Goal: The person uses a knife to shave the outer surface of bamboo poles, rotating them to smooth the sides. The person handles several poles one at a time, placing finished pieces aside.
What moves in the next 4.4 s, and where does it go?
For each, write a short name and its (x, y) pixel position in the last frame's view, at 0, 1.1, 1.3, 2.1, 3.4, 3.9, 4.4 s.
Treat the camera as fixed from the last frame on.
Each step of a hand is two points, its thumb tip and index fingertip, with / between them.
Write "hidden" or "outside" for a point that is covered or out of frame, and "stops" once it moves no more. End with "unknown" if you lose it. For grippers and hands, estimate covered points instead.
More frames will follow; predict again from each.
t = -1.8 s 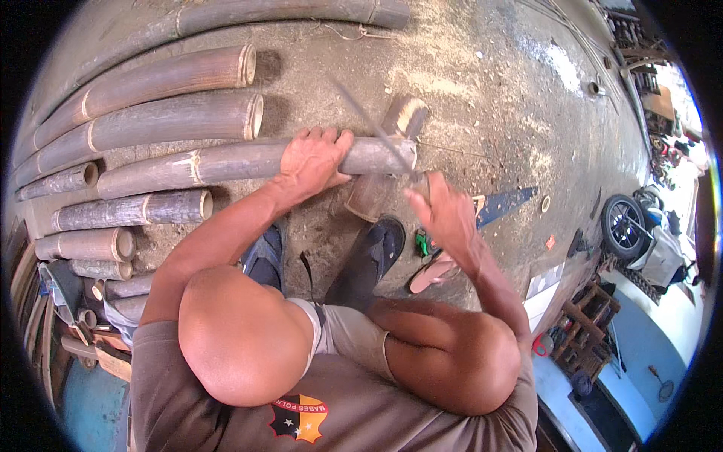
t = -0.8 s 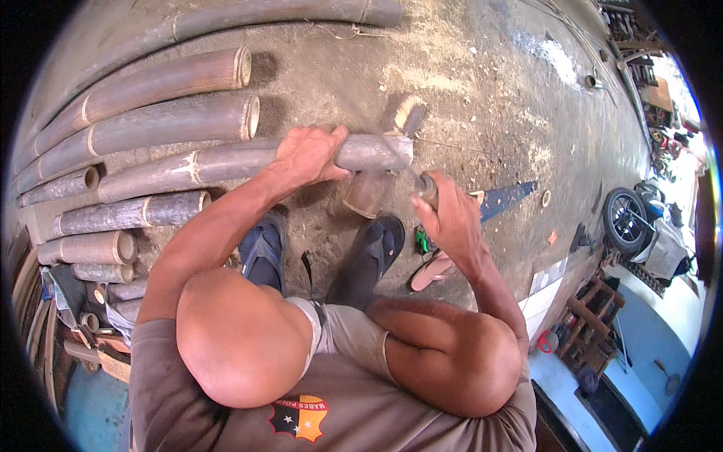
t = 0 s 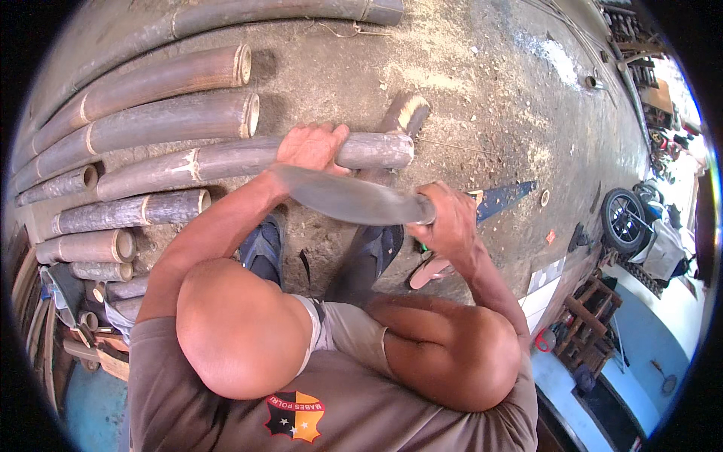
long knife with wooden handle: (367, 203) (447, 155) (460, 176) (435, 205) stops
medium-length grey bamboo pole: (241, 158) (242, 156) (258, 150) (229, 51) (199, 144) (377, 107) (427, 138)
long thick grey bamboo pole: (113, 131) (113, 131) (113, 131) (113, 131) (113, 131) (103, 124) (128, 127)
left hand: (344, 173)/(339, 139) (327, 175)/(340, 132) (269, 178)/(272, 132) (227, 87)/(204, 37) (187, 158)/(183, 153) (193, 136)/(195, 89) (263, 146)/(270, 99)
right hand: (409, 193)/(426, 181) (431, 179)/(440, 183) (437, 190)/(444, 197) (355, 176)/(387, 137) (307, 235)/(317, 197) (398, 263)/(410, 239) (403, 283)/(419, 269)

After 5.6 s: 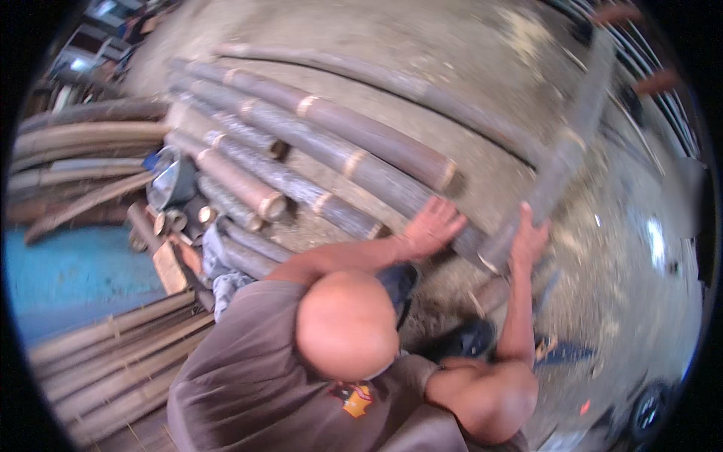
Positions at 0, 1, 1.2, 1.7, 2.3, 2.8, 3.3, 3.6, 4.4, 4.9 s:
medium-length grey bamboo pole: (559, 167) (543, 169) (540, 165) (545, 171) (542, 169) (542, 169) (544, 174) (540, 182) (543, 170) (542, 168)
long thick grey bamboo pole: (311, 139) (298, 139) (295, 141) (305, 138) (302, 139) (301, 140) (311, 141) (315, 152) (303, 140) (301, 140)
left hand: (447, 235)/(463, 216) (441, 253)/(457, 227) (436, 260)/(454, 227) stops
right hand: (526, 206)/(538, 208) (529, 216)/(541, 216) (527, 217)/(540, 214) (526, 224)/(542, 221) (525, 223)/(540, 220) (527, 223)/(540, 220) (525, 225)/(537, 223) (521, 223)/(534, 221) (527, 224)/(542, 219) (526, 224)/(540, 219)

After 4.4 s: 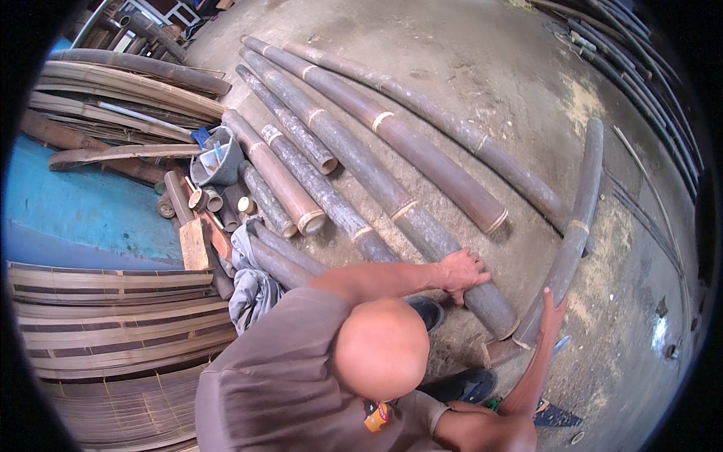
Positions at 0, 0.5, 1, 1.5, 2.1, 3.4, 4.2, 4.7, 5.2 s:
medium-length grey bamboo pole: (574, 242) (573, 240) (573, 243) (574, 243) (572, 243) (446, 209) (462, 184) (483, 161) (483, 161)
long thick grey bamboo pole: (359, 160) (357, 160) (357, 161) (361, 158) (360, 159) (377, 173) (382, 156) (392, 141) (409, 143)
long reddish-brown bamboo pole: (374, 115) (374, 115) (374, 115) (374, 115) (374, 115) (374, 115) (383, 101) (428, 68) (428, 68)
long thin grey-green bamboo pole: (446, 120) (446, 120) (446, 120) (446, 120) (446, 120) (446, 120) (472, 132) (498, 48) (498, 48)
left hand: (455, 304)/(482, 277) (456, 302)/(483, 276) (456, 302)/(483, 276) (457, 301)/(482, 277) (456, 300)/(487, 276) (435, 280)/(459, 244) (457, 251)/(477, 210) (471, 238)/(485, 204) (476, 243)/(497, 203)
right hand: (548, 290)/(562, 288) (547, 290)/(560, 287) (548, 289)/(562, 286) (546, 290)/(558, 288) (541, 295)/(560, 290) (480, 318)/(511, 300) (458, 341)/(479, 323) (467, 343)/(490, 330) (472, 345)/(492, 332)

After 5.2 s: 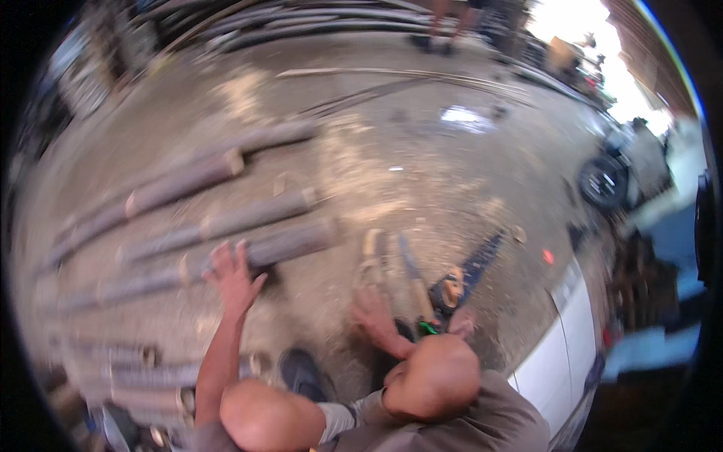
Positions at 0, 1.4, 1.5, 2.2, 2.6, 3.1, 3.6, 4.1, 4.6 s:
long thick grey bamboo pole: (158, 278) (143, 309) stops
dark speckled bamboo pole: (104, 351) (104, 351) (104, 351) (104, 351) (92, 348) (91, 347) (103, 350) (149, 348) (178, 350)
left hand: (261, 281)/(237, 244) (300, 329)/(276, 302) (300, 328)/(276, 302) (245, 314)/(232, 308) (156, 350)/(133, 346) (146, 352)/(131, 355) (154, 338)/(163, 340) (264, 332)/(272, 325) (232, 331)/(252, 328)
right hand: (353, 326)/(349, 304) (366, 319)/(360, 298) (366, 318)/(360, 298) (366, 315)/(360, 295) (368, 318)/(362, 297) (365, 317)/(361, 307) (368, 316)/(362, 299) (303, 308)/(297, 281) (341, 337)/(330, 304)

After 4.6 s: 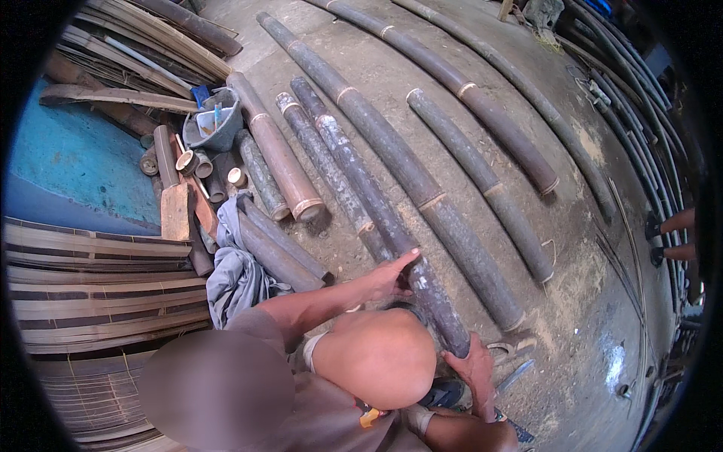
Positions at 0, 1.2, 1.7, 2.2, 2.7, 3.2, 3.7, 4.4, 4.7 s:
dark speckled bamboo pole: (373, 203) (390, 169) (347, 197) (341, 188) (328, 154) (337, 159) stops
dark speckled bamboo pole with pale rings: (339, 184) (339, 184) (361, 172) (381, 179) (381, 179) (392, 178) (369, 162) stops
left hand: (414, 253)/(417, 265) (403, 174)/(403, 172) (361, 197)/(354, 200) (331, 244)/(332, 243) (340, 201)/(333, 192) (425, 271)/(432, 240) (428, 290)/(439, 260) (325, 212)/(296, 197) (328, 220)/(313, 201)
right hand: (443, 355)/(468, 333) (446, 341)/(476, 319) (416, 338)/(439, 317) (434, 323)/(443, 311) (451, 355)/(454, 349) (454, 360)/(459, 354) (460, 359)/(461, 355) (473, 352)/(472, 349) (475, 354)/(470, 355)

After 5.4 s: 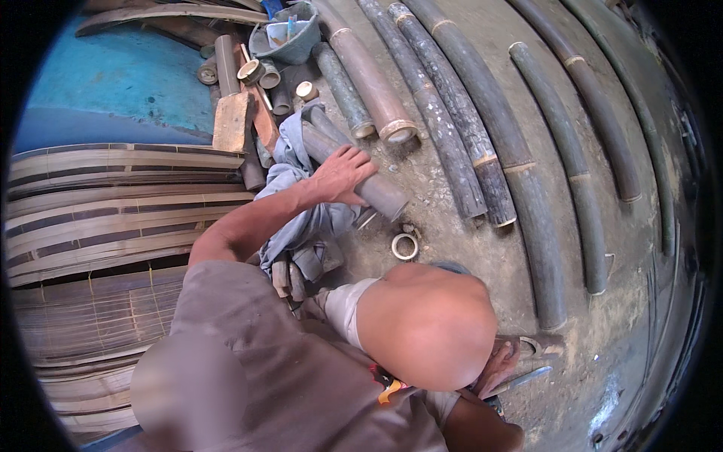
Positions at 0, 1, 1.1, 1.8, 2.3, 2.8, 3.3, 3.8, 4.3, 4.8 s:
long thick grey bamboo pole: (483, 90) (483, 90) (483, 90) (483, 90) (483, 90) (517, 145) (529, 132) (560, 156) stops
short grey bamboo tube: (352, 173) (518, 238) (525, 244) (523, 270) (562, 348) (544, 359) (536, 349) (542, 350) (548, 288) (549, 262)
wooden block: (232, 122) (232, 122) (236, 122) (232, 97) (494, 282) (495, 315) (495, 315) (498, 313) (516, 328) (516, 328)
left hand: (359, 205)/(377, 171) (319, 85)/(298, 68) (279, 92)/(254, 80) (258, 99)/(218, 89) (458, 287)/(510, 270) (516, 326)/(540, 332) (546, 276)/(557, 272) (466, 303)/(502, 320) (554, 268)/(545, 266) (553, 227)/(552, 220)
right hand: (507, 343)/(514, 341) (504, 292)/(477, 283) (510, 292)/(480, 280) (468, 312)/(491, 307) (510, 351)/(524, 358) (504, 369)/(503, 354) (496, 366)/(493, 351) (506, 361)/(499, 343) (498, 360)/(522, 367) (477, 363)/(479, 362)

